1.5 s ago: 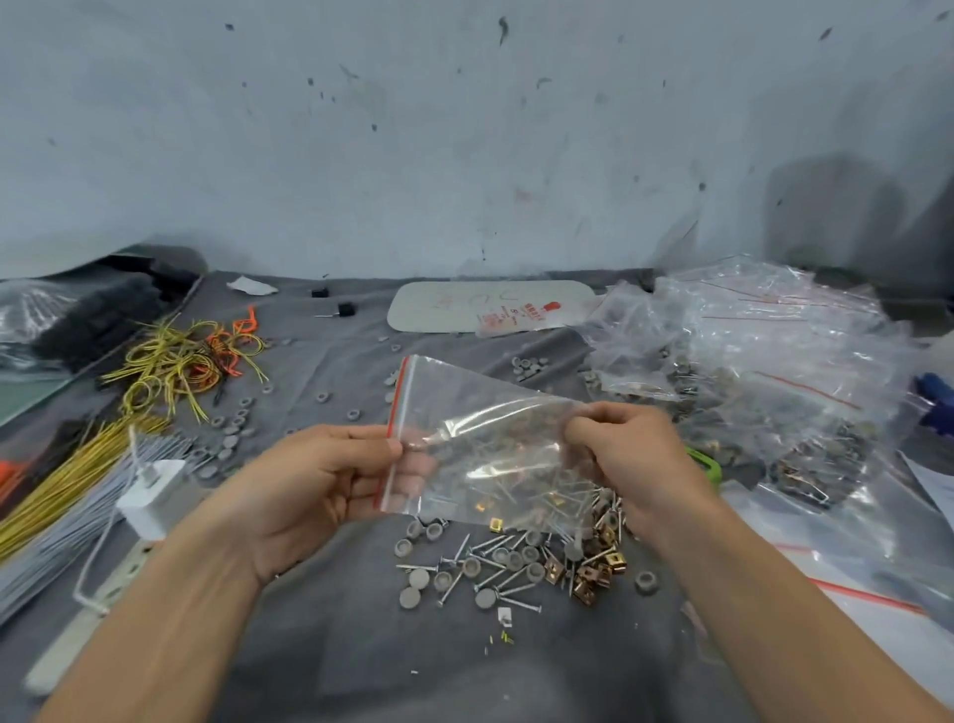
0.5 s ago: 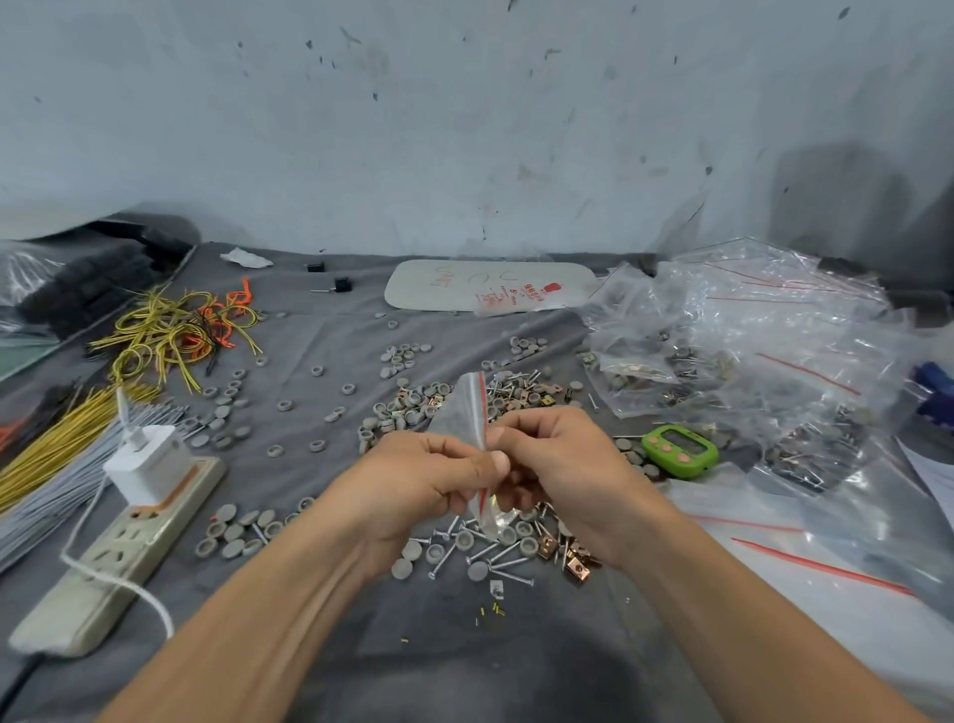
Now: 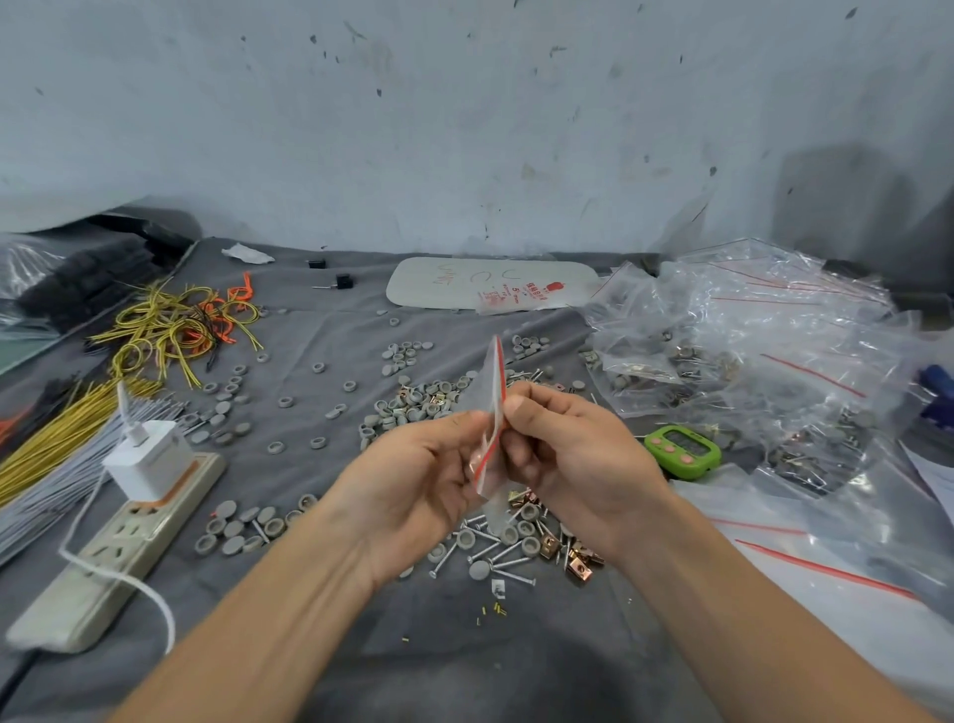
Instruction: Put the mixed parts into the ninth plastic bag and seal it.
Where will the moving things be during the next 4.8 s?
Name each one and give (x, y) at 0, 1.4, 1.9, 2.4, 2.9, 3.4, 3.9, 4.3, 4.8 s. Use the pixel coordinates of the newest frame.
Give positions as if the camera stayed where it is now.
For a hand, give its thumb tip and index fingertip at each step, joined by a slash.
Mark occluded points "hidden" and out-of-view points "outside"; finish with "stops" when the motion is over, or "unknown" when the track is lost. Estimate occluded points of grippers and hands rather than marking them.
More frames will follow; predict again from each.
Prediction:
clear zip bag with red seal: (486, 425) (402, 420) (357, 405) (309, 465) (359, 485) (417, 501) (331, 433) (338, 470) (347, 479)
left hand: (492, 419)/(523, 428) (498, 493)/(524, 398) (357, 438)/(362, 336) (317, 453)/(333, 378) (375, 486)/(396, 397) (445, 488)/(464, 402) (341, 434)/(346, 346) (350, 464)/(383, 395) (352, 463)/(392, 393)
right hand: (496, 405)/(501, 424) (464, 405)/(435, 414) (456, 425)/(434, 411) (408, 461)/(391, 457) (458, 425)/(449, 414) (445, 405)/(423, 394) (465, 522)/(461, 522) (475, 529)/(475, 533) (435, 520)/(431, 532)

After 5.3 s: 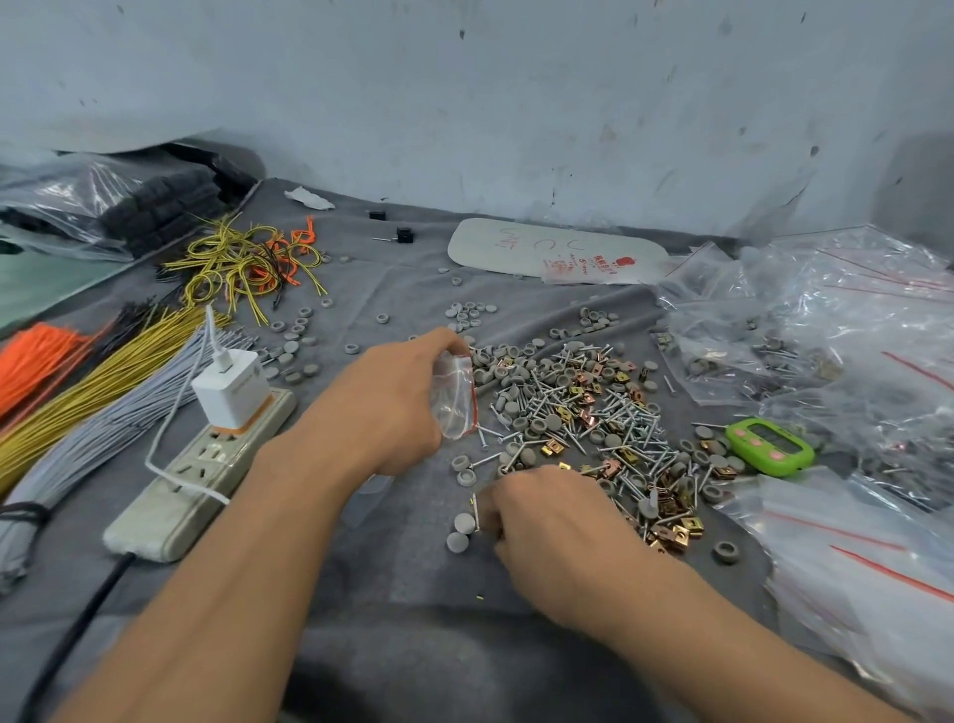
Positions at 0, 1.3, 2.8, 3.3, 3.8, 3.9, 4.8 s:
clear zip bag with red seal: (425, 425) (480, 449) (412, 427) (439, 463) (418, 451) (418, 450) (435, 468)
left hand: (426, 416)/(468, 344) (503, 441)/(531, 368) (417, 426)/(464, 352) (461, 460)/(512, 401) (416, 424)/(461, 386) (416, 428)/(458, 385) (444, 462)/(487, 396)
right hand: (507, 529)/(494, 533) (530, 363)/(516, 345) (453, 551)/(435, 534) (479, 426)/(462, 415) (469, 511)/(485, 493) (500, 483)/(510, 475) (531, 451)/(521, 452)

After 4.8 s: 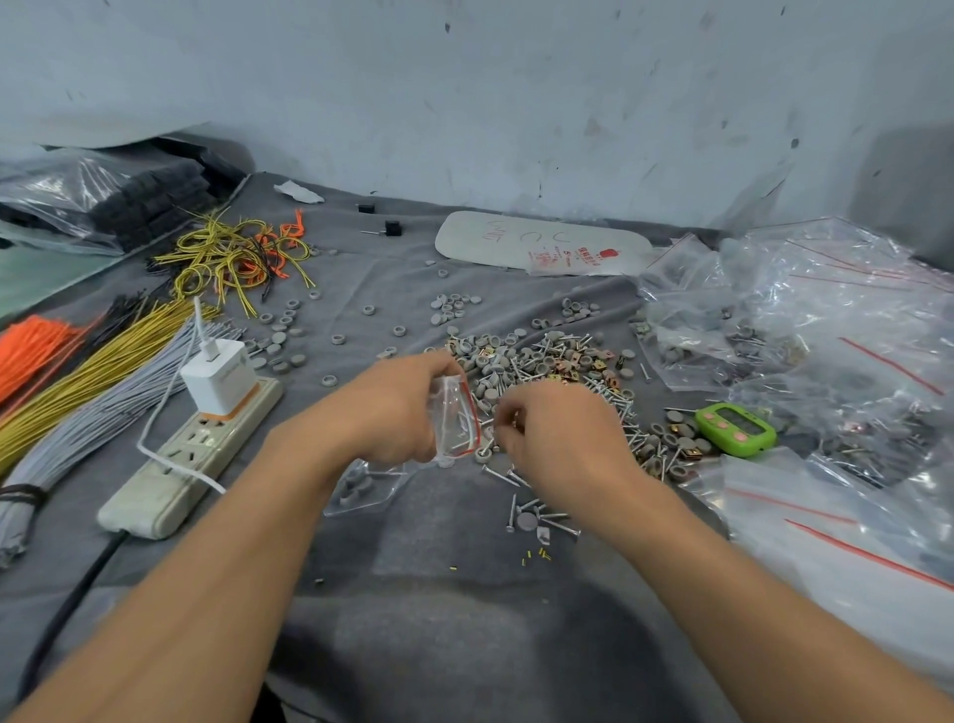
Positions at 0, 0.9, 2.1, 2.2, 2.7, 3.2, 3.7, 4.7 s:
silver screw: (511, 513) (511, 513) (511, 513) (511, 513) (511, 513) (511, 513) (502, 507) (488, 509)
left hand: (423, 445)/(465, 382) (434, 453)/(470, 383) (444, 453)/(478, 377) (443, 454)/(477, 379) (443, 452)/(479, 380) (448, 453)/(484, 387) (442, 450)/(482, 386) (433, 438)/(474, 390)
right hand: (505, 433)/(496, 434) (505, 441)/(504, 449) (537, 449)/(528, 455) (537, 450)/(523, 455) (533, 472)/(530, 476) (489, 418)/(480, 411) (512, 477)/(523, 476) (499, 482)/(472, 492)

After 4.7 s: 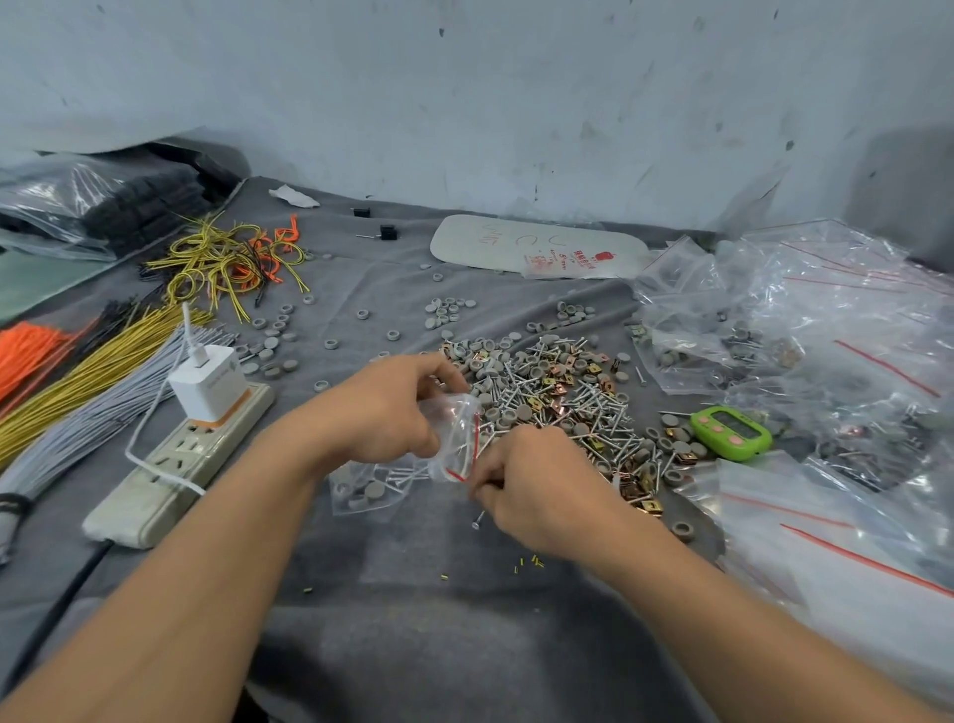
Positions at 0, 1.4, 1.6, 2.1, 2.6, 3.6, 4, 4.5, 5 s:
clear zip bag with red seal: (410, 459) (441, 455) (437, 455) (432, 454) (433, 455) (437, 459) (437, 458) (467, 458) (475, 457)
left hand: (425, 444)/(466, 395) (483, 452)/(496, 367) (474, 446)/(489, 365) (468, 445)/(485, 366) (469, 448)/(485, 368) (473, 449)/(492, 376) (471, 449)/(492, 380) (495, 458)/(524, 384) (500, 460)/(532, 377)
right hand: (491, 488)/(464, 498) (610, 459)/(595, 461) (639, 464)/(619, 474) (655, 522)/(629, 504) (639, 465)/(624, 464) (608, 439)/(600, 441) (619, 488)/(611, 480) (573, 435)/(569, 428) (654, 505)/(647, 503)

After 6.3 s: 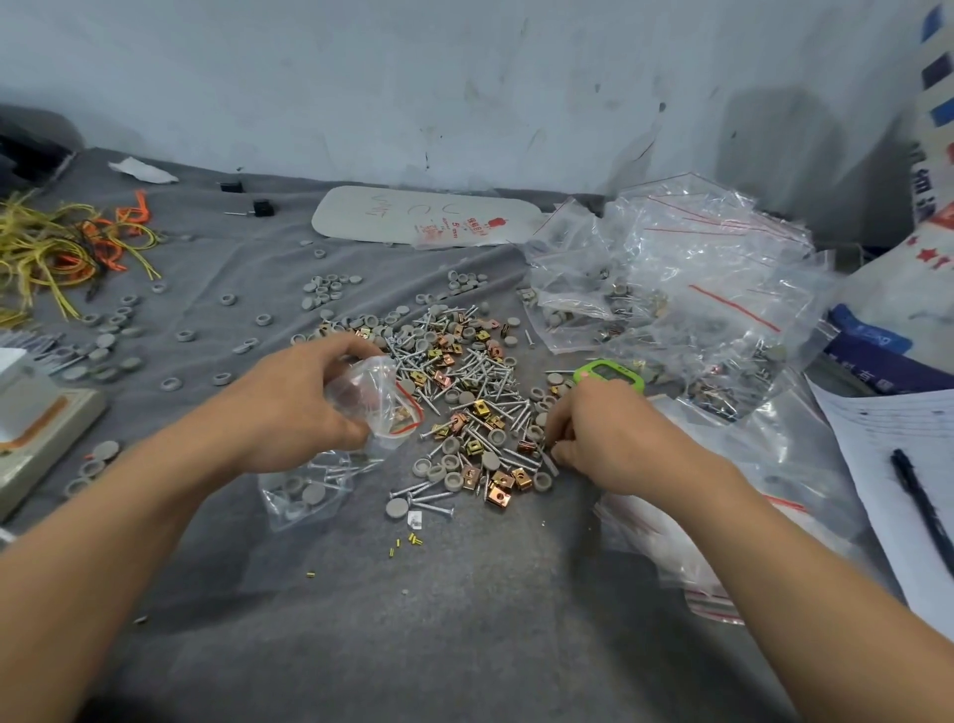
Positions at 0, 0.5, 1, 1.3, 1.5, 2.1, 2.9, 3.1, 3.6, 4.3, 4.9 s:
clear zip bag with red seal: (343, 443) (344, 445) (340, 442) (338, 441) (338, 442) (336, 443) (336, 444) (336, 445) (337, 445) (342, 438) (208, 321)
copper square clip: hidden (460, 392) (429, 381) (425, 385) (416, 389) (410, 392) (415, 385) (416, 383) (416, 391) hidden hidden
left hand: (362, 439)/(389, 354) (367, 443)/(392, 356) (364, 438)/(389, 352) (362, 439)/(389, 351) (360, 438)/(388, 353) (360, 441)/(392, 354) (361, 442)/(394, 357) (361, 444)/(393, 357) (363, 444)/(396, 359) (388, 443)/(402, 359) (190, 299)/(209, 231)
right hand: (561, 449)/(551, 451) (468, 401)/(455, 391) (437, 383)/(421, 404) (432, 380)/(417, 407) (424, 378)/(416, 410) (416, 383)/(405, 405) (419, 386)/(409, 385) (419, 381)/(409, 382) (422, 386)/(407, 386) (414, 383)/(390, 369) (476, 396)/(455, 403)

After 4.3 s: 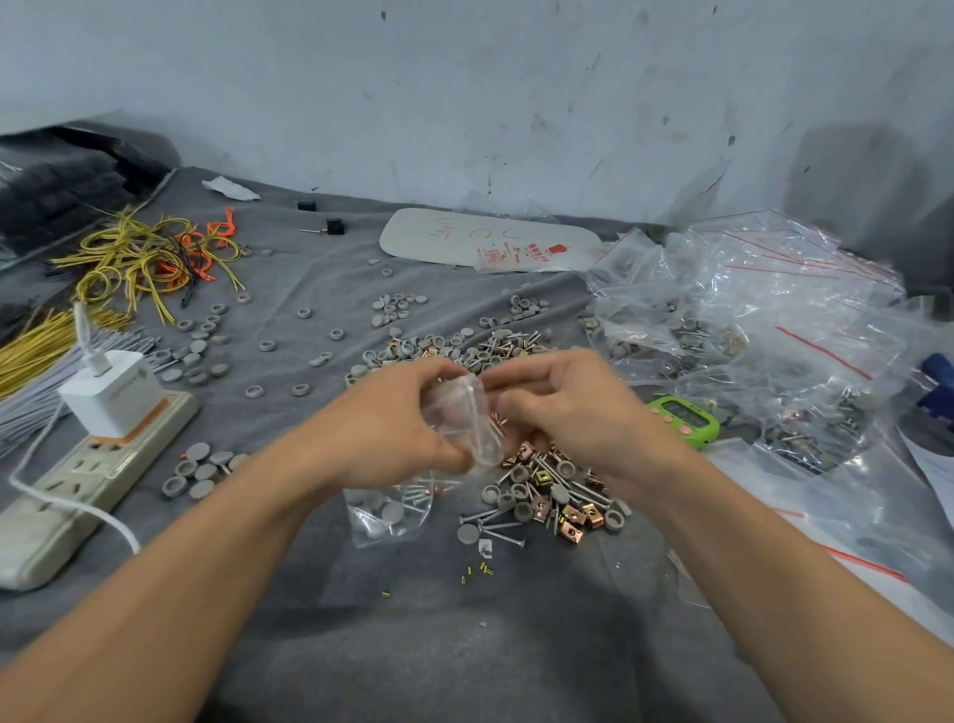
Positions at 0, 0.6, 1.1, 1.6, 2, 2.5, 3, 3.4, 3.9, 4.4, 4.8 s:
clear zip bag with red seal: (422, 459) (312, 339) (372, 450) (374, 450) (367, 446) (357, 436) (360, 438) (359, 439) (366, 434) (385, 428) (390, 432)
left hand: (467, 468)/(482, 385) (301, 319)/(319, 255) (400, 421)/(437, 362) (431, 453)/(437, 369) (412, 437)/(421, 363) (393, 412)/(395, 359) (396, 417)/(400, 358) (394, 417)/(397, 361) (415, 389)/(399, 360) (431, 381)/(414, 353) (434, 398)/(424, 359)
right hand: (493, 410)/(473, 394) (546, 425)/(524, 431) (476, 411)/(464, 420) (477, 380)/(456, 377) (486, 427)/(464, 423) (486, 422)/(499, 446) (507, 417)/(532, 447) (511, 425)/(515, 448) (523, 418)/(506, 431) (497, 444)/(479, 452) (505, 398)/(501, 400)

